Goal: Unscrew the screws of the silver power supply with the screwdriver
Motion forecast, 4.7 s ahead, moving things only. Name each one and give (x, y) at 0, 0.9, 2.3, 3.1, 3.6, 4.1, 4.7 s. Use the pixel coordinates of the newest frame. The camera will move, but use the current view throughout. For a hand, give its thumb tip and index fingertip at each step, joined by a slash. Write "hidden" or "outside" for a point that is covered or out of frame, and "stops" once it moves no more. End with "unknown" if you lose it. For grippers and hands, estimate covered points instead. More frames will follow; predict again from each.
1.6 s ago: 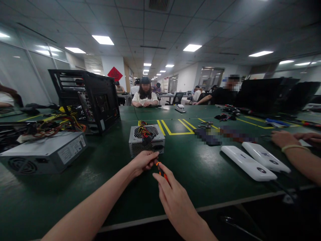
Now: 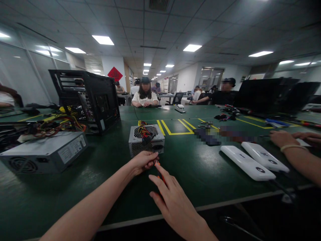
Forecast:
left hand: (160, 152)/(158, 159) (159, 149)/(157, 158) (156, 150)/(160, 153) (159, 151)/(157, 158) (158, 152)/(160, 154) stops
right hand: (155, 192)/(149, 177) (155, 193)/(148, 178) (154, 200)/(155, 180) (155, 196)/(152, 178) (158, 195)/(153, 178) (163, 179)/(163, 168) (161, 184)/(158, 175)

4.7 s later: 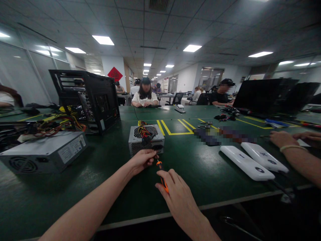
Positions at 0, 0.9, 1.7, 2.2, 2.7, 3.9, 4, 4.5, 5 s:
orange and black screwdriver: (161, 169) (161, 168) (161, 170) (161, 169) (161, 169) (162, 170) (161, 169) (161, 169) (157, 174)
right hand: (160, 183)/(157, 175) (164, 181)/(158, 177) (161, 184)/(157, 175) (167, 184)/(157, 179) (164, 182)/(159, 175) (162, 181)/(161, 173) (164, 181)/(159, 175) (164, 182)/(157, 175) (154, 194)/(155, 173)

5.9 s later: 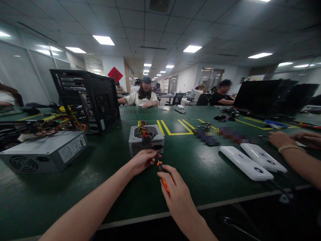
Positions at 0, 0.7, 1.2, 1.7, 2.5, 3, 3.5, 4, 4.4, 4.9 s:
right hand: (166, 179)/(158, 174) (166, 179)/(160, 174) (164, 179)/(159, 171) (157, 182)/(157, 170) (164, 178)/(161, 171) (160, 181)/(159, 168) (163, 180)/(158, 172) (163, 180)/(160, 169) (169, 181)/(157, 171) (168, 177)/(160, 168)

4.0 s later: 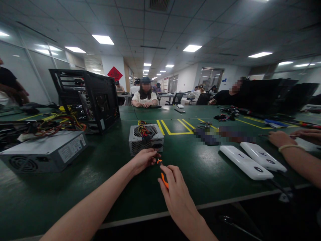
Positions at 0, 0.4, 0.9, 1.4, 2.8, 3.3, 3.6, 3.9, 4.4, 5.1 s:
left hand: (157, 152)/(159, 152) (158, 153)/(159, 152) (156, 154)/(159, 152) (154, 154)/(155, 152) (152, 148)/(142, 128) stops
right hand: (163, 179)/(160, 169) (169, 181)/(157, 171) (168, 177)/(160, 168) (163, 180)/(156, 170) (165, 177)/(158, 172) (159, 183)/(154, 174) (165, 183)/(156, 177) (162, 182)/(155, 177) (164, 175)/(157, 169) (166, 175)/(159, 175)

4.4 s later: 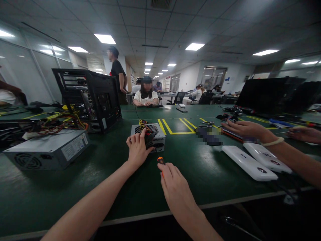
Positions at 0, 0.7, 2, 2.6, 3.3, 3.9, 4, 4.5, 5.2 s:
right hand: (165, 174)/(158, 169) (167, 174)/(160, 174) (166, 177)/(158, 178) (166, 175)/(157, 167) (165, 173)/(161, 169) (164, 174)/(157, 167) (166, 174)/(157, 169) (167, 172)/(157, 167) (167, 171)/(160, 162)

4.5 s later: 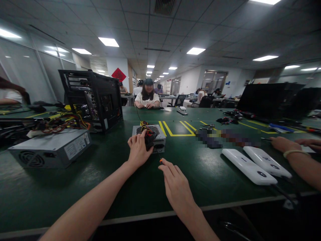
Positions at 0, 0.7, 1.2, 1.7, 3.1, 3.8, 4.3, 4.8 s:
orange and black screwdriver: (164, 166) (165, 166) (164, 167) (164, 167) (174, 168) (171, 155) (176, 146) (169, 157)
right hand: (168, 173)/(158, 167) (168, 172)/(161, 163) (165, 171)/(162, 162) (165, 173)/(160, 168) (176, 174)/(171, 169) (176, 162)/(171, 154) (181, 147)/(178, 144) (175, 165)/(170, 158)

